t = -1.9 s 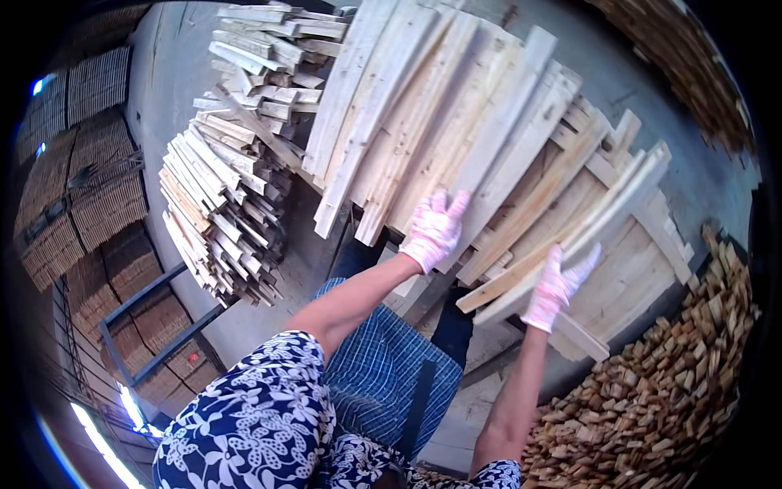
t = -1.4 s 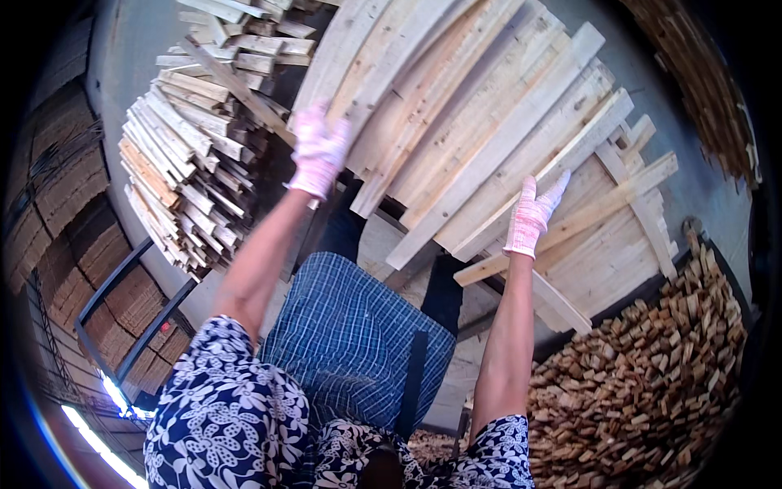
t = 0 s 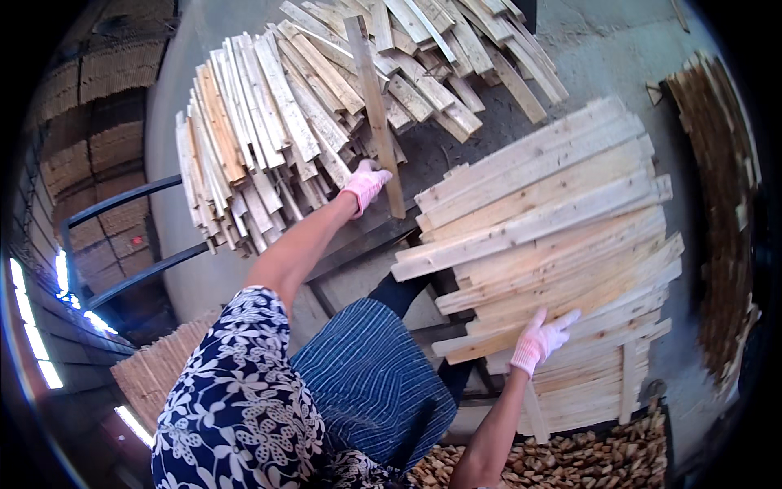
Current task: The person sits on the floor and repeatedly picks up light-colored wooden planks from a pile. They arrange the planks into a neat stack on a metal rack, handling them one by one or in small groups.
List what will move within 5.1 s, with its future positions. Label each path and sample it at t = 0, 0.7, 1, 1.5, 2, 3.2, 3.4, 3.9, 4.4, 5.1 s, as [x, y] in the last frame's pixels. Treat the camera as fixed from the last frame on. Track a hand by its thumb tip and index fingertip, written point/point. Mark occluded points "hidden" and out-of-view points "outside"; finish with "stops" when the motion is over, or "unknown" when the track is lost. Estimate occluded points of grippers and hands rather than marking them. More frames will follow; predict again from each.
brown wooden slat: [374, 112] [203, 113] [191, 161] [171, 144] [171, 144] [171, 144] hidden hidden hidden hidden
bundle of pale planks: hidden hidden hidden [359, 44] [318, 90] [304, 139] [321, 166] [511, 232] [582, 393] [598, 368]
left hand: [391, 176]/[376, 167] [251, 150]/[245, 155] [221, 190]/[202, 185] [332, 106]/[327, 84] [287, 132]/[263, 116] [290, 180]/[296, 181] [315, 231]/[325, 223] [411, 327]/[423, 277] [523, 414]/[533, 377] [522, 384]/[547, 367]
right hand: [544, 310]/[577, 314] [465, 135]/[448, 97] [441, 136]/[431, 95] [370, 80]/[393, 74] [330, 128]/[347, 110] [317, 211]/[333, 211] [319, 180]/[334, 176] [460, 296]/[491, 277] [559, 417]/[566, 413] [571, 376]/[589, 388]

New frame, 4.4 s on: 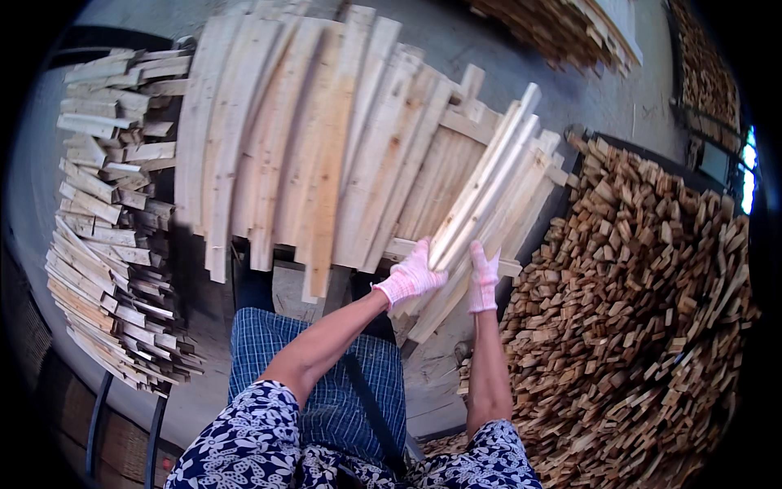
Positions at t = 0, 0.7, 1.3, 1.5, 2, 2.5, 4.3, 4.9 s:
bundle of pale planks: [479, 202] [474, 171] hidden hidden hidden hidden hidden hidden
pale wooden plank: hidden hidden [428, 192] [410, 189] [410, 174] [413, 165] [402, 172] [402, 172]
narrow pale plank: hidden hidden [490, 178] [490, 178] [478, 198] [510, 226] [536, 248] [524, 232]
left hand: [445, 274]/[423, 239] [427, 253]/[424, 219] [366, 213]/[362, 182] [370, 219]/[372, 190] [372, 237]/[399, 203] [408, 221]/[410, 186] [322, 179]/[300, 141] [326, 184]/[306, 146]
right hand: [477, 242]/[492, 232] [451, 202]/[490, 193] [406, 204]/[449, 186] [381, 197]/[417, 177] [463, 188]/[501, 180] [493, 228]/[526, 222] [509, 256]/[533, 237] [501, 243]/[531, 222]

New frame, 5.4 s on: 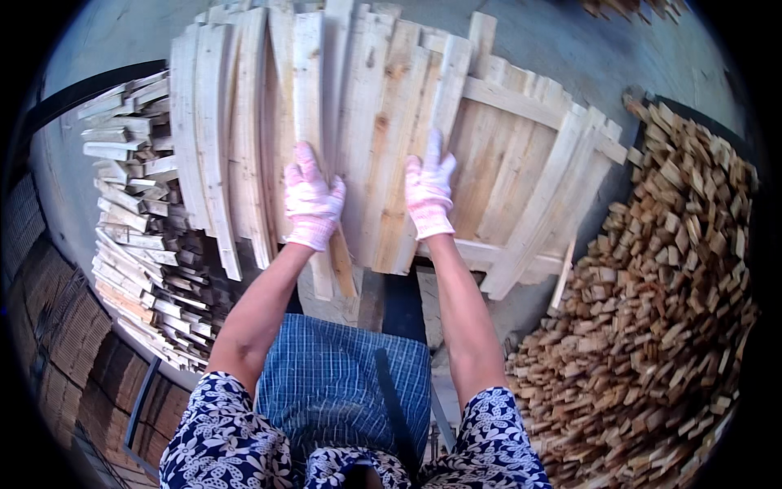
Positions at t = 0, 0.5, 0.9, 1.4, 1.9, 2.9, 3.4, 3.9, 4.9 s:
narrow pale plank: [434, 147] [412, 149] [412, 149] hidden hidden hidden hidden hidden hidden
few pale planks: [552, 196] [545, 199] [532, 194] [440, 138] [323, 194] [364, 165] [374, 170] [353, 156] hidden
long pale plank: [308, 141] [289, 146] [289, 145] [314, 140] hidden hidden hidden hidden hidden
bunch of narrow planks: hidden hidden hidden hidden hidden [266, 136] [273, 137] [286, 130] [218, 223]
left hand: [329, 178]/[292, 144] [314, 176]/[277, 144] [315, 177]/[278, 145] [341, 181]/[304, 141] [282, 205]/[273, 167] [282, 165]/[250, 150] [289, 164]/[258, 150] [309, 175]/[261, 148] [252, 262]/[232, 246]
right hand: [405, 157]/[431, 128] [541, 190]/[562, 181] [503, 205]/[537, 182] [441, 151]/[470, 127] [352, 163]/[389, 131] [386, 165]/[431, 119] [380, 189]/[422, 147] [382, 212]/[424, 152] [319, 39]/[277, 19]

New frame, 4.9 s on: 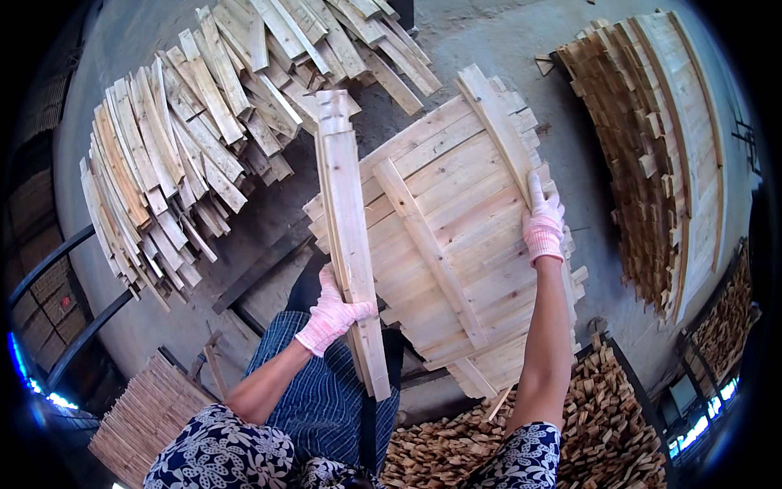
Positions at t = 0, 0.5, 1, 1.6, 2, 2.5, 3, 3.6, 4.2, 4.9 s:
bunch of narrow planks: [348, 238] [351, 227] [365, 273] [327, 309] [338, 282] [334, 280] [339, 274] [356, 288] [382, 282] [440, 241]
pale spacer slat: hidden hidden [383, 285] [426, 247] [392, 255] [383, 249] stops
left hand: [373, 307]/[339, 263] [376, 294]/[337, 252] [360, 284]/[369, 269] [340, 315]/[341, 312] [353, 290]/[355, 289] [355, 299]/[371, 302] [368, 292]/[372, 290] [373, 299]/[376, 295] [404, 280]/[399, 257] [461, 216]/[464, 175]
right hand: [532, 214]/[534, 173] [494, 230]/[500, 192] [375, 333]/[411, 286] [437, 280]/[438, 255] [412, 286]/[401, 263] [397, 224]/[396, 206] [366, 161]/[376, 156] [485, 278]/[492, 259] [493, 388]/[504, 391] [475, 415]/[474, 410]

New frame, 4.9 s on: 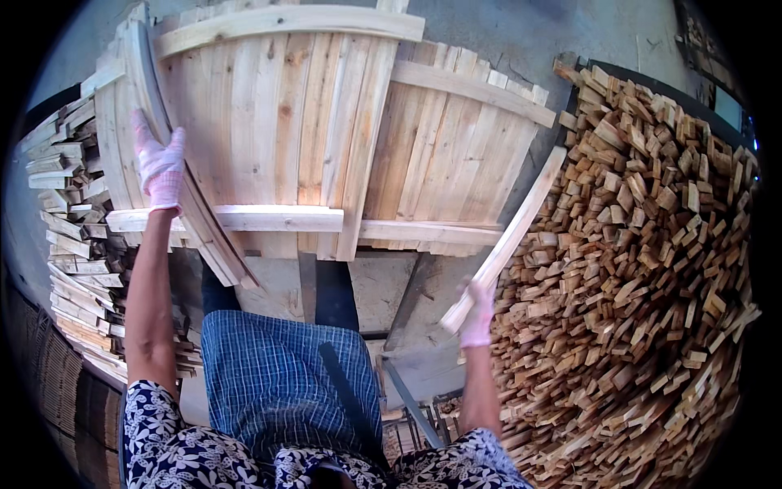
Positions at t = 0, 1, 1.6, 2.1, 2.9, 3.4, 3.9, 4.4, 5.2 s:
bunch of narrow planks: [171, 165] [215, 133] [162, 150] stops
large bundle of pale planks: hidden hidden [58, 165] [62, 170] [66, 196] [74, 211] [68, 234] [91, 264] [260, 150]
left hand: [176, 126]/[135, 112] [129, 247]/[125, 231] [67, 159]/[77, 176] [71, 182]/[98, 166] [69, 219]/[84, 204] [83, 234]/[96, 224] [64, 258]/[83, 234] [99, 298]/[109, 278] [260, 220]/[222, 156]
right hand: [475, 283]/[474, 275] [231, 209]/[234, 175] [105, 102]/[96, 74] [95, 180]/[102, 142] [60, 202]/[70, 169] [63, 193]/[80, 192] [65, 248]/[77, 218] [86, 257]/[102, 245] [267, 174]/[339, 138]

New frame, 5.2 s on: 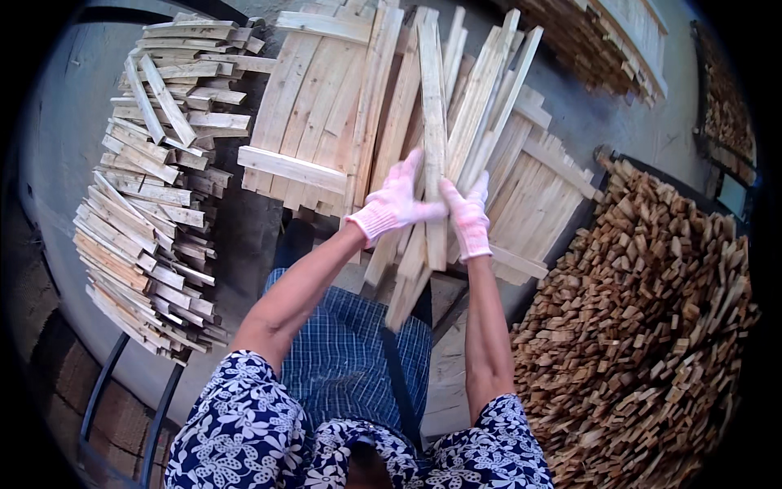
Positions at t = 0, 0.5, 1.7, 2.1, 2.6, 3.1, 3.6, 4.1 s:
large bundle of pale planks: [437, 159] [435, 166] [451, 170] [451, 170] [451, 170] [428, 169] [429, 155] [443, 151]
narrow pale plank: hidden [473, 227] [548, 225] [564, 231] [511, 202] [505, 199] [520, 197] [520, 197]
pair of wide planks: hidden hidden [511, 198] [515, 194] [522, 181] stops
left hand: [442, 205]/[407, 150] [400, 177]/[393, 128] [488, 259]/[464, 211] [507, 231]/[487, 205] [439, 207]/[426, 173] [410, 202]/[394, 162] [420, 152]/[405, 106] [436, 147]/[437, 104]
right hand: [442, 177]/[481, 171] [479, 199]/[481, 196] [541, 215]/[554, 218] [560, 224]/[558, 223] [496, 194]/[514, 199] [504, 193]/[512, 200] [463, 120]/[493, 106] [448, 194]/[491, 181]

